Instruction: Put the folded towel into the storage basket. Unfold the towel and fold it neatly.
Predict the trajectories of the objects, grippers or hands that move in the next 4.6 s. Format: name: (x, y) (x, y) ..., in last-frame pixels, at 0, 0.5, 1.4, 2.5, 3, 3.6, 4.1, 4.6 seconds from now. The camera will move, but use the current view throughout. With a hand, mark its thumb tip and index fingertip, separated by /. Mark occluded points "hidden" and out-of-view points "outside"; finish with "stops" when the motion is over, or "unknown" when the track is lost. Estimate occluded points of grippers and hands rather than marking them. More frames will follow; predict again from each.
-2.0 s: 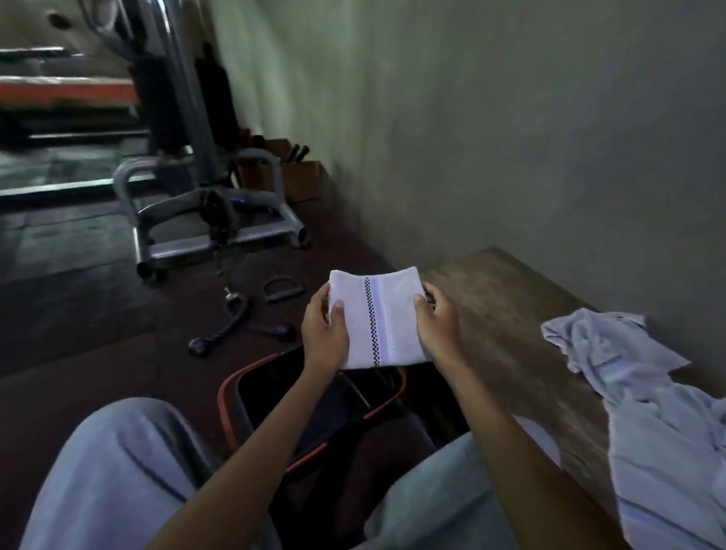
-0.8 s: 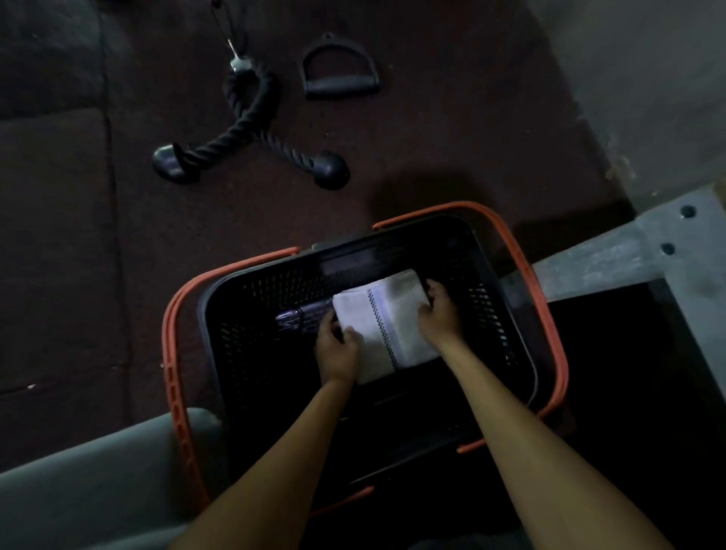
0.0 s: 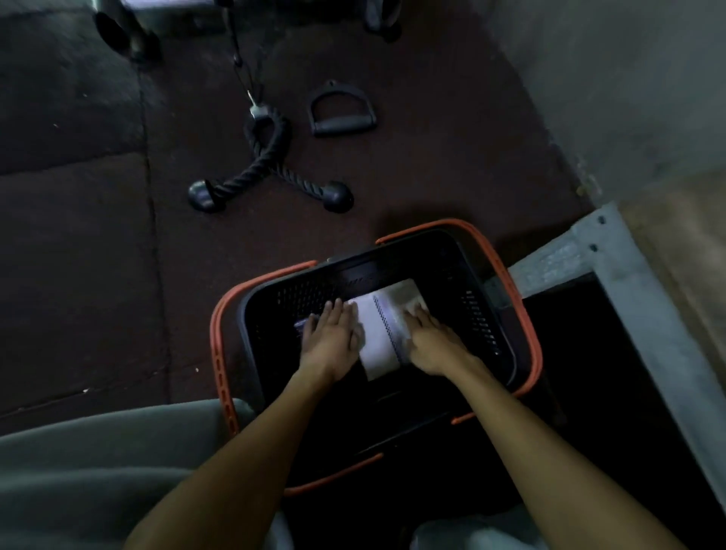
white towel with checkered stripe: (383, 329) (427, 392) (427, 392) hidden hidden hidden hidden hidden
left hand: (355, 328)/(348, 300) (575, 314)/(512, 270) unknown
right hand: (409, 340)/(408, 307) (684, 355)/(676, 294) unknown

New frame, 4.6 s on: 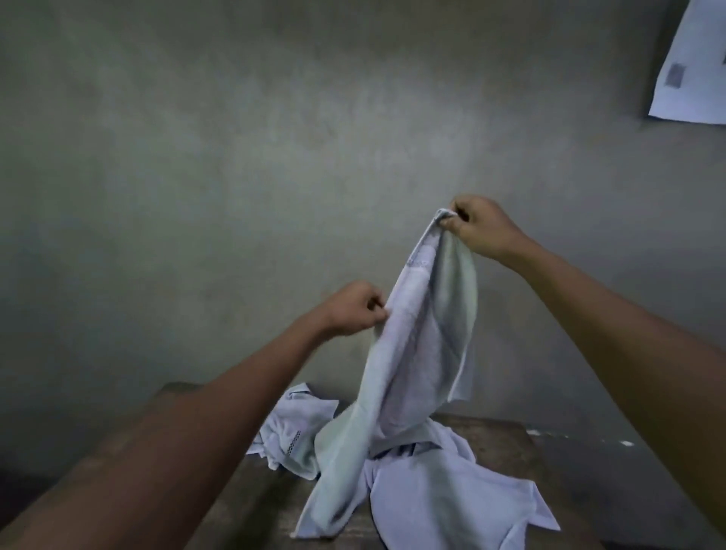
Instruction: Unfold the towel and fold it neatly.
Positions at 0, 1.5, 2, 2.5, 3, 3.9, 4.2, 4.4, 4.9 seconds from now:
white towel with checkered stripe: (406, 363) (352, 319) (387, 402) (394, 411) (370, 381) (395, 328) (370, 334) (369, 336) (377, 396)
left hand: (386, 313)/(377, 321) (299, 210)/(302, 211) (344, 271)/(349, 269) (403, 243)/(399, 241) (324, 205)/(322, 212) (279, 117)/(281, 126) (281, 126)/(263, 128) (282, 128)/(283, 134) (300, 226)/(301, 225)
right hand: (441, 219)/(453, 224) (489, 198)/(495, 213) (418, 228)/(426, 230) (407, 244)/(409, 247) (432, 280)/(431, 277) (510, 136)/(514, 140) (528, 150)/(521, 161) (509, 149)/(507, 156) (463, 241)/(464, 241)

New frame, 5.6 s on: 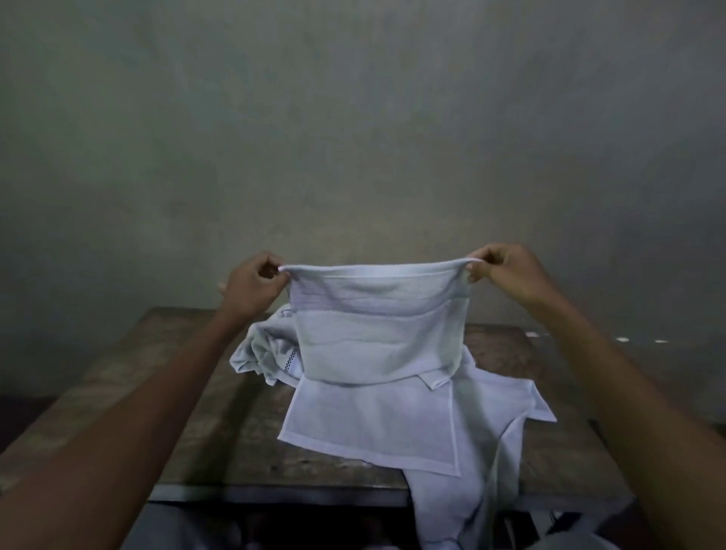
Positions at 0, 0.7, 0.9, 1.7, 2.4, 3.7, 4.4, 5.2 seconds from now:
white towel with checkered stripe: (377, 363) (375, 389) (373, 388) (372, 404) (370, 395) (374, 320) (363, 388) (361, 402)
left hand: (285, 275)/(284, 273) (306, 322)/(306, 322) (301, 315)/(304, 310) (275, 432)/(288, 426) (281, 424)/(288, 418) (272, 260)/(277, 265) (272, 285)/(276, 288) (281, 365)/(283, 366)
right hand: (470, 267)/(467, 268) (454, 336)/(448, 336) (458, 331)/(455, 329) (444, 467)/(451, 463) (455, 445)/(448, 442) (468, 272)/(466, 276) (456, 290)/(456, 290) (445, 372)/(439, 368)

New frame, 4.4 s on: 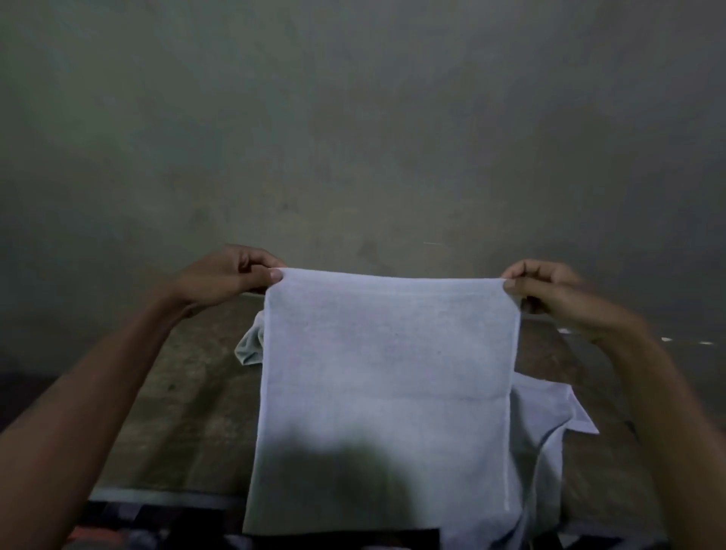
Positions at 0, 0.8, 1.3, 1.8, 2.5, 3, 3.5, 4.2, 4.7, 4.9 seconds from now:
white towel with checkered stripe: (388, 399) (382, 408) (382, 413) (379, 417) (377, 404) (393, 354) (455, 446) (460, 433) (433, 397) (448, 387)
left hand: (283, 274)/(288, 277) (292, 364)/(294, 363) (283, 430)/(284, 428) (278, 445)/(283, 436) (281, 399)/(285, 393) (283, 307)/(300, 304) (302, 352)/(316, 355) (464, 405)/(450, 391) (387, 386)/(382, 387) (358, 383)/(358, 381)
right hand: (501, 287)/(503, 287) (478, 377)/(472, 373) (486, 457)/(478, 448) (477, 475)/(478, 469) (477, 450)/(468, 438) (506, 342)/(498, 336) (509, 380)/(497, 380) (483, 371)/(470, 367) (538, 338)/(526, 332) (554, 332)/(541, 326)

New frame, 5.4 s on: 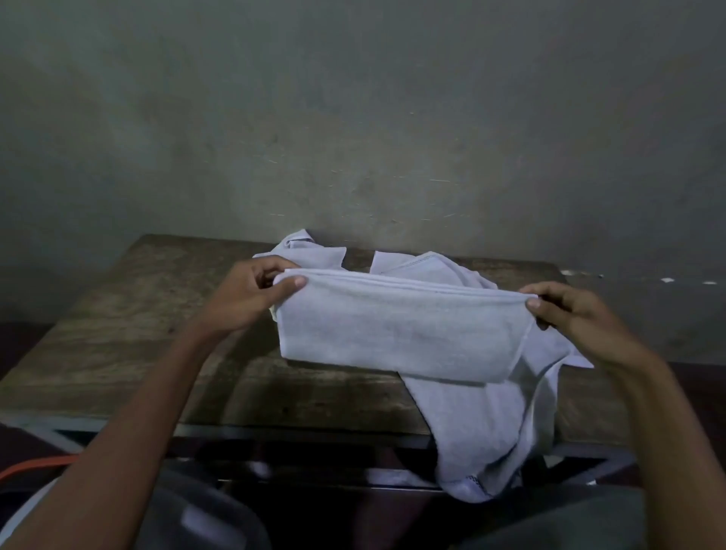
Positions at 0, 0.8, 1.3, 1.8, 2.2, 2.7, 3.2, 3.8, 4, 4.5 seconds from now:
white towel with checkered stripe: (400, 325) (385, 383) (387, 378) (387, 379) (404, 380) (385, 379) (387, 374) (365, 368) (351, 374) (331, 379)
left hand: (304, 278)/(305, 277) (308, 330)/(289, 340) (321, 329)/(316, 325) (353, 369)/(341, 350) (340, 354)/(336, 344) (497, 429)/(485, 403) (492, 402)/(485, 392) (372, 378)/(363, 377) (331, 387)/(322, 387) (282, 397)/(272, 389)
right hand: (526, 300)/(516, 296) (479, 341)/(474, 349) (466, 335)/(467, 332) (422, 373)/(434, 336) (472, 361)/(478, 339) (475, 344)/(476, 344) (479, 338)/(483, 331) (408, 319)/(401, 310) (355, 318)/(347, 311) (310, 325)/(309, 323)

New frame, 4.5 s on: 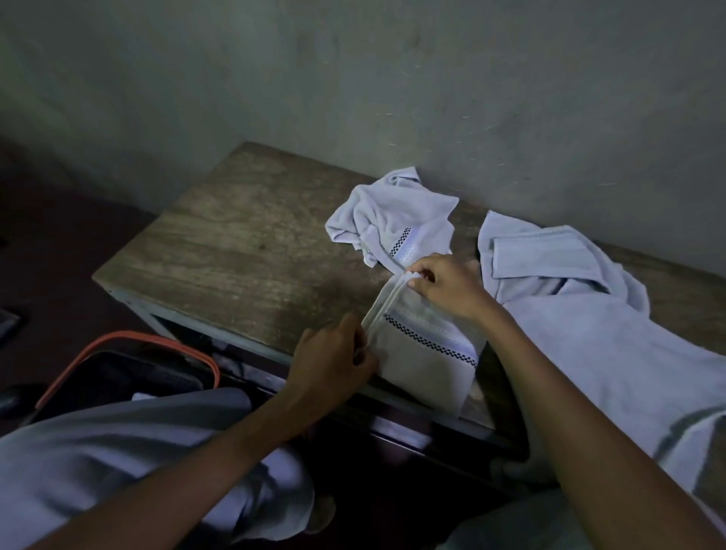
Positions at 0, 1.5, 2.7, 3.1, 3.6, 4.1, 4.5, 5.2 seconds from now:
white towel with checkered stripe: (422, 346) (430, 372) (431, 335) (435, 334) (435, 336) (436, 334) (451, 342) (443, 337)
left hand: (369, 351)/(359, 340) (387, 305)/(388, 302) (390, 308)/(397, 305) (391, 370)/(394, 361) (401, 369)/(395, 374) (396, 372)/(382, 374) (469, 340)/(471, 322) (483, 347)/(488, 312)
right hand: (407, 279)/(404, 277) (477, 324)/(481, 315) (453, 339)/(462, 298) (418, 343)/(425, 305) (417, 340)/(423, 306) (416, 341)/(421, 311) (511, 357)/(507, 353) (493, 394)/(497, 406)

